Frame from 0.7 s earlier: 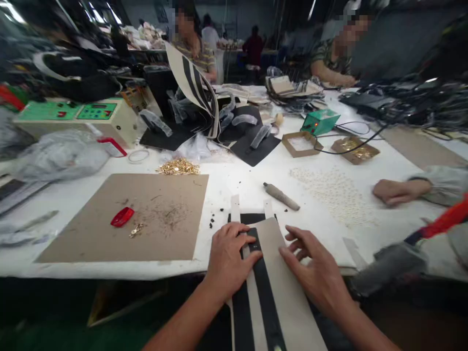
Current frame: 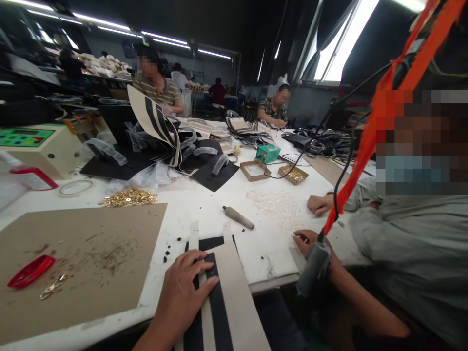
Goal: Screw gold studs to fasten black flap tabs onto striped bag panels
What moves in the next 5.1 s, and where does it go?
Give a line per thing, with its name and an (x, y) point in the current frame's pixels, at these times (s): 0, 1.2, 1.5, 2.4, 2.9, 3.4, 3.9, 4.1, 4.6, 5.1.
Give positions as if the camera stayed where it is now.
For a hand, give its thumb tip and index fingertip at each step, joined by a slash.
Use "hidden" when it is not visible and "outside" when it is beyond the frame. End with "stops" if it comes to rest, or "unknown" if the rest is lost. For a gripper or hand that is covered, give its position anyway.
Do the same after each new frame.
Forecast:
striped bag panel with black back and wrapped handle: (223, 307) (222, 332) (223, 335) (224, 338) (223, 340) (222, 343) (221, 341) (220, 341) (220, 342) (224, 340)
left hand: (211, 277)/(212, 268) (215, 286)/(214, 273) stops
right hand: (295, 238)/(294, 236) (299, 246)/(302, 249) (300, 244)/(302, 249) (301, 248)/(299, 247) (288, 299)/(288, 292) (212, 276)/(213, 283) (213, 275)/(214, 279) (213, 275)/(214, 279) (214, 273)/(219, 277) (222, 274)/(222, 268)

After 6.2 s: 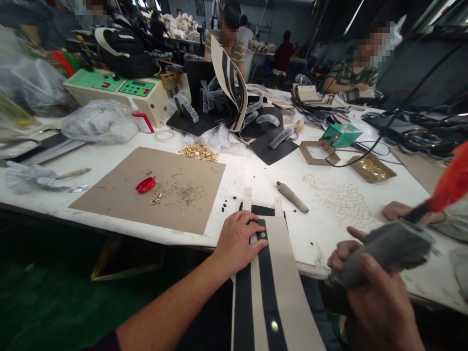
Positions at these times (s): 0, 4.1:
striped bag panel with black back and wrapped handle: (268, 283) (258, 233)
gray electric screwdriver with orange strap: (384, 253) (386, 281)
left hand: (266, 242)/(266, 231) (245, 223)/(247, 213)
right hand: (361, 252)/(344, 233) (392, 317)/(398, 290)

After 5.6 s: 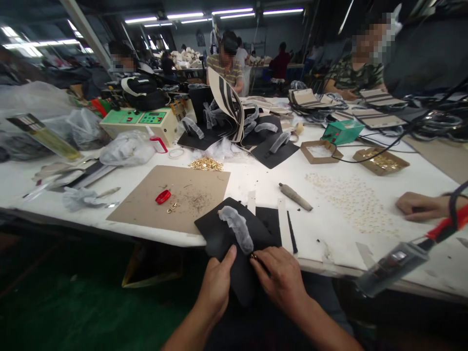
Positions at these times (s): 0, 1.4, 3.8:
striped bag panel with black back and wrapped handle: (236, 244) (250, 283) hidden
striped bag panel with black back and wrapped handle: (276, 149) (276, 149) (262, 145)
left hand: (237, 246)/(241, 243) (237, 259)/(249, 251) unknown
right hand: (255, 260)/(252, 259) (252, 259)/(251, 256) (276, 135)/(278, 140)

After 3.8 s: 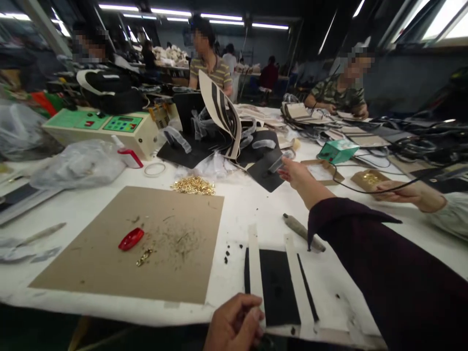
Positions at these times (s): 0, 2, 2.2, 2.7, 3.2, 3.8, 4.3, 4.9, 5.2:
striped bag panel with black back and wrapped handle: (269, 171) (204, 315) (198, 335) outside outside outside outside outside outside
gold ring fitting: hidden (212, 196) (221, 201) (284, 279) (283, 299) (283, 297) stops
right hand: (282, 156)/(284, 162) (213, 196)/(215, 198) (224, 201)/(227, 202) (287, 284)/(285, 283) (287, 303)/(283, 302) (286, 300)/(279, 299) (286, 298)/(286, 302) (289, 298)/(285, 301) (289, 298)/(289, 301)

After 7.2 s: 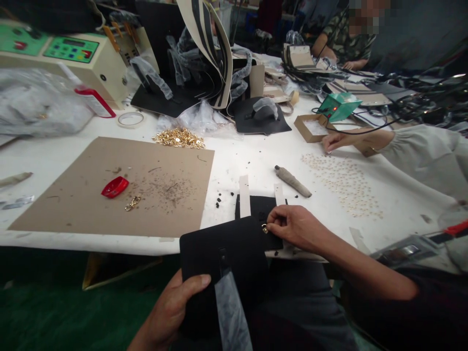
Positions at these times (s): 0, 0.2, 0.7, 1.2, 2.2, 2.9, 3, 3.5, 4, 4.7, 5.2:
striped bag panel with black back and wrapped handle: (225, 279) (226, 278) (226, 277) (226, 289) outside (302, 334) (296, 324) (291, 319) (298, 334) (317, 346) outside
gray electric screwdriver with orange strap: (404, 252) (404, 252) (404, 252) (404, 252) (404, 252) (404, 252) (404, 252) (404, 252) (404, 252) outside outside
left hand: (210, 273)/(213, 264) (211, 272)/(214, 262) (213, 271)/(216, 262) (209, 284)/(210, 267) outside/(216, 304) (295, 290)/(284, 270) (291, 282)/(282, 266) (284, 268)/(273, 248) (285, 277)/(271, 255) (304, 291)/(290, 267) (311, 291)/(299, 266)
right hand: (272, 226)/(271, 229) (272, 225)/(270, 228) (273, 227)/(271, 229) (275, 226)/(271, 228) outside (300, 289)/(284, 270) (292, 275)/(281, 252) (284, 257)/(279, 255) (400, 287)/(397, 284) outside/(457, 288) (407, 328)/(391, 304)

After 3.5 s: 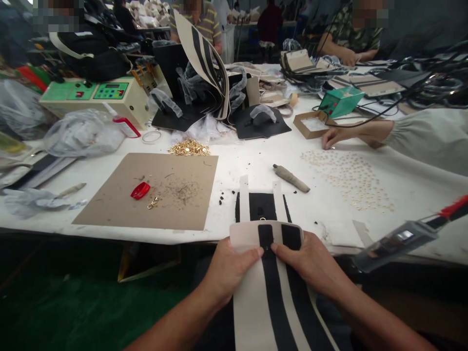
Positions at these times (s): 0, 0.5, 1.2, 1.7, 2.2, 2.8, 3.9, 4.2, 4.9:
striped bag panel with black back and wrapped handle: (275, 292) (281, 304) (301, 318) (307, 327) (309, 328) (306, 327) (297, 247) (302, 243) (307, 247)
gray electric screwdriver with orange strap: (393, 246) (393, 246) outside (438, 279) (397, 271) (373, 266) hidden hidden hidden
left hand: (268, 248)/(264, 236) (269, 256)/(263, 241) (288, 269)/(281, 253) (293, 269)/(287, 251) (295, 269)/(291, 255) (284, 252)/(275, 234) (313, 302)/(303, 281) (321, 298)/(312, 285) (306, 284)/(304, 280)
right hand: (272, 241)/(270, 241) (392, 272)/(397, 273) (453, 270)/(414, 257) (340, 276)/(340, 265) unknown

